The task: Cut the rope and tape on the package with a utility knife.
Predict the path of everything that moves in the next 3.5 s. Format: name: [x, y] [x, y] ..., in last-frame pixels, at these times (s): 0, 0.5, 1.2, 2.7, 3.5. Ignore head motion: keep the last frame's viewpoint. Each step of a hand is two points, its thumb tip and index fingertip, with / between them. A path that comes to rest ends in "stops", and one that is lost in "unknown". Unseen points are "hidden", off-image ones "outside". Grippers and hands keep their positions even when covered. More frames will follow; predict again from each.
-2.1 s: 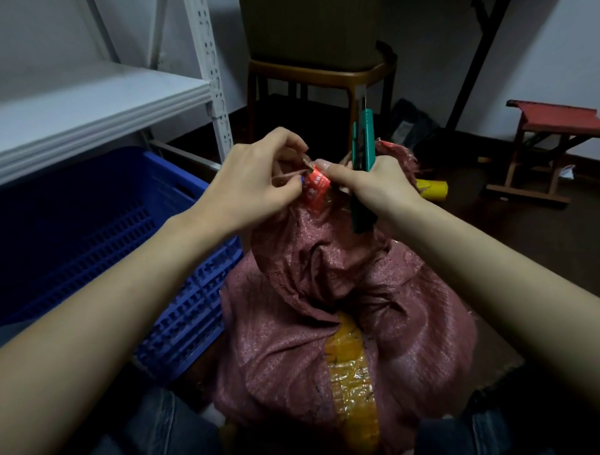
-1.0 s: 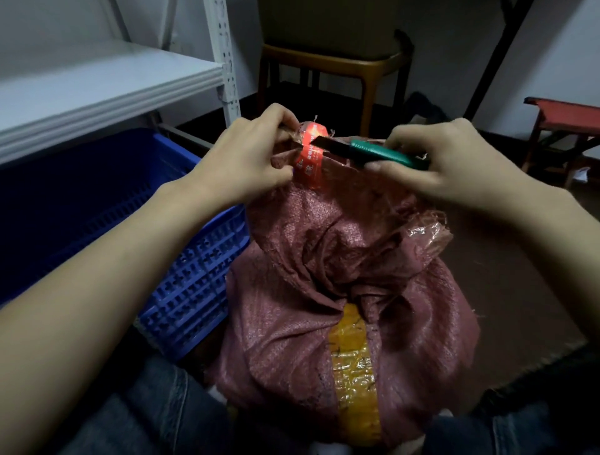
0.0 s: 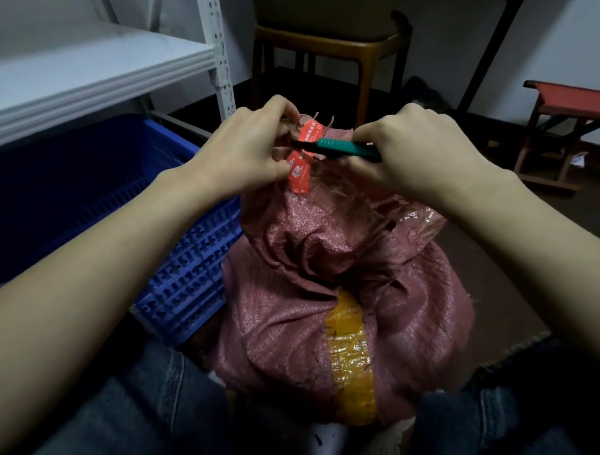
red woven sack with yellow tape: [342, 280] [344, 278] [344, 268] [268, 246] [255, 243]
green utility knife: [352, 149] [362, 152] [390, 164] [144, 36] [23, 37]
left hand: [290, 159]/[297, 117] [289, 159]/[297, 121] [262, 147]/[252, 112] [198, 86]/[213, 93] [148, 88]/[156, 98]
right hand: [341, 151]/[349, 135] [350, 157]/[352, 137] [372, 176]/[385, 163] [216, 78]/[214, 92] [164, 121]/[142, 99]

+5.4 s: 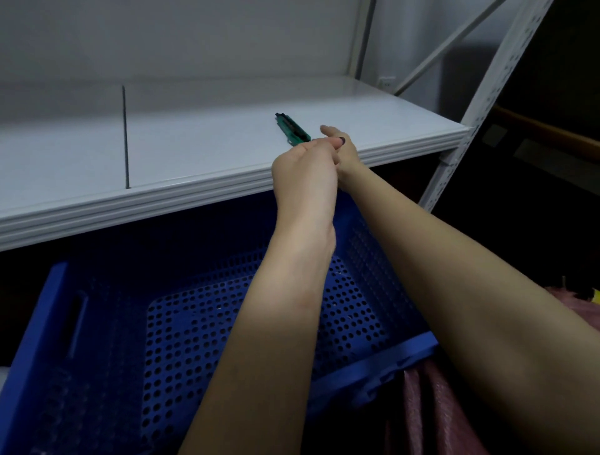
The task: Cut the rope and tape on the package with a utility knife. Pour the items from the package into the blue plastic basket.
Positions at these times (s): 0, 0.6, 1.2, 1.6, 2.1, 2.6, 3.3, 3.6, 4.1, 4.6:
red woven sack with yellow tape: [436, 408] outside outside outside outside outside outside outside outside outside
left hand: [333, 164]/[347, 147] [532, 265]/[568, 266] [583, 358]/[546, 298] outside outside outside outside [562, 368]/[562, 361] outside/[566, 366] outside
right hand: [319, 148]/[326, 136] [587, 224]/[570, 207] outside outside outside outside outside outside outside outside

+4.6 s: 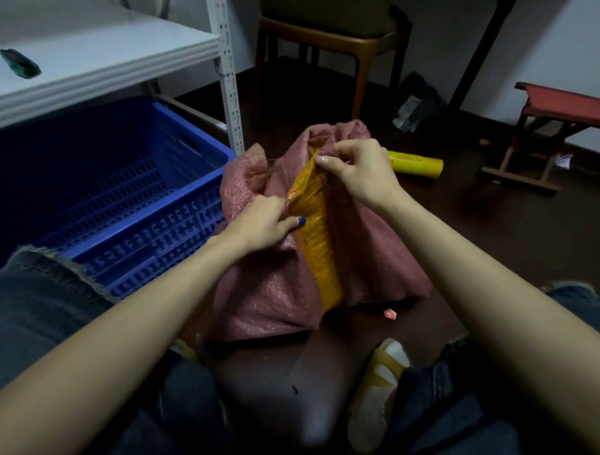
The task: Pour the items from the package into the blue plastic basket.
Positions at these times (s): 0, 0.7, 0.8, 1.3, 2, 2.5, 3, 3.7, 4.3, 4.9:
red woven sack with yellow tape: [309, 239] [305, 235] [306, 237] [307, 234] [309, 238] [318, 225] [345, 123] outside outside [7, 112]
blue plastic basket: [112, 197] [112, 197] [112, 197] [112, 197] [112, 197] [112, 197] [112, 197] [112, 197] [112, 197] [121, 263]
left hand: [304, 216]/[288, 219] [291, 195]/[281, 203] [293, 194]/[286, 201] [307, 208]/[296, 195] [295, 213]/[284, 221] [294, 190]/[293, 182] [289, 41]/[284, 35] outside outside outside
right hand: [316, 156]/[329, 173] [330, 260]/[341, 227] [332, 268]/[343, 237] [336, 230]/[346, 221] [330, 213]/[339, 198] [382, 213]/[381, 210] [437, 67]/[422, 70] outside outside [205, 168]/[218, 176]

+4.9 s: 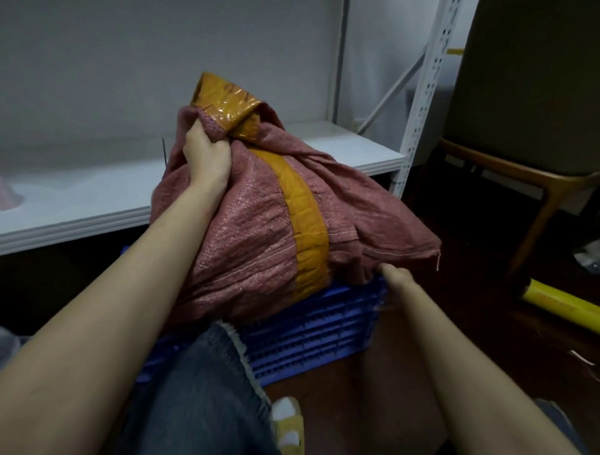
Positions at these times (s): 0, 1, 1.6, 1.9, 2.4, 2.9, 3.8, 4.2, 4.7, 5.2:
red woven sack with yellow tape: [281, 216] [380, 246] [410, 253] [379, 257] [371, 219] [411, 246] [421, 254] [406, 253] [417, 282] [373, 290]
blue plastic basket: [291, 333] [357, 380] [366, 374] stops
left hand: [218, 138]/[219, 120] [355, 158]/[360, 135] [380, 165]/[389, 146] [351, 171]/[359, 159] [342, 98]/[341, 87] [345, 178]/[330, 165] [302, 245]/[290, 227] [291, 207]/[288, 200] [352, 304]/[331, 255] [331, 275]/[323, 261]
right hand: [373, 271]/[379, 279] [454, 334]/[451, 327] [504, 330]/[550, 261] [452, 302]/[483, 255] [535, 228]/[526, 211] outside outside outside [518, 198]/[526, 224] [436, 292]/[451, 282]

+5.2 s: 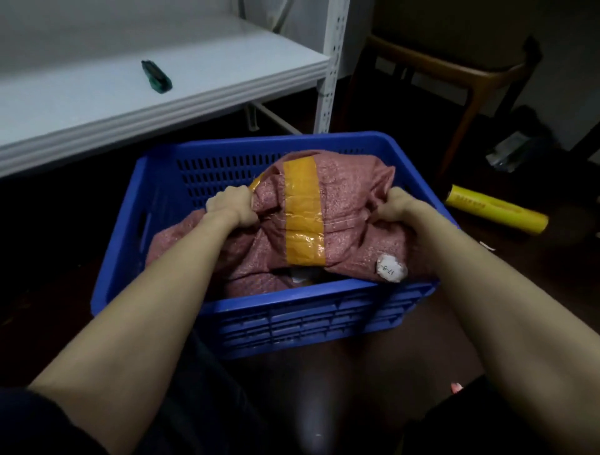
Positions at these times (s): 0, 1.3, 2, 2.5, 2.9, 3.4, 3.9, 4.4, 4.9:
red woven sack with yellow tape: [305, 225] [290, 123] outside [303, 34] [300, 67] outside [328, 70] [320, 80] [326, 131]
left hand: [255, 216]/[244, 201] outside unknown
right hand: [368, 216]/[383, 202] outside unknown

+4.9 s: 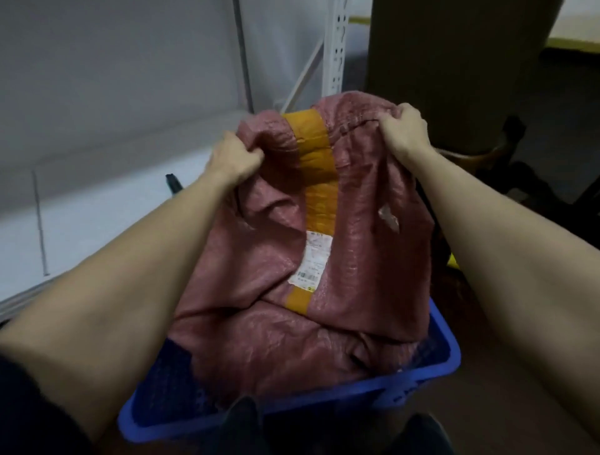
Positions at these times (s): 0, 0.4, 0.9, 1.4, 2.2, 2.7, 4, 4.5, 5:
red woven sack with yellow tape: [314, 253] [304, 117] outside outside outside outside hidden hidden hidden
left hand: [256, 155]/[231, 146] [190, 48]/[174, 13] unknown
right hand: [383, 116]/[386, 119] outside outside outside outside outside unknown

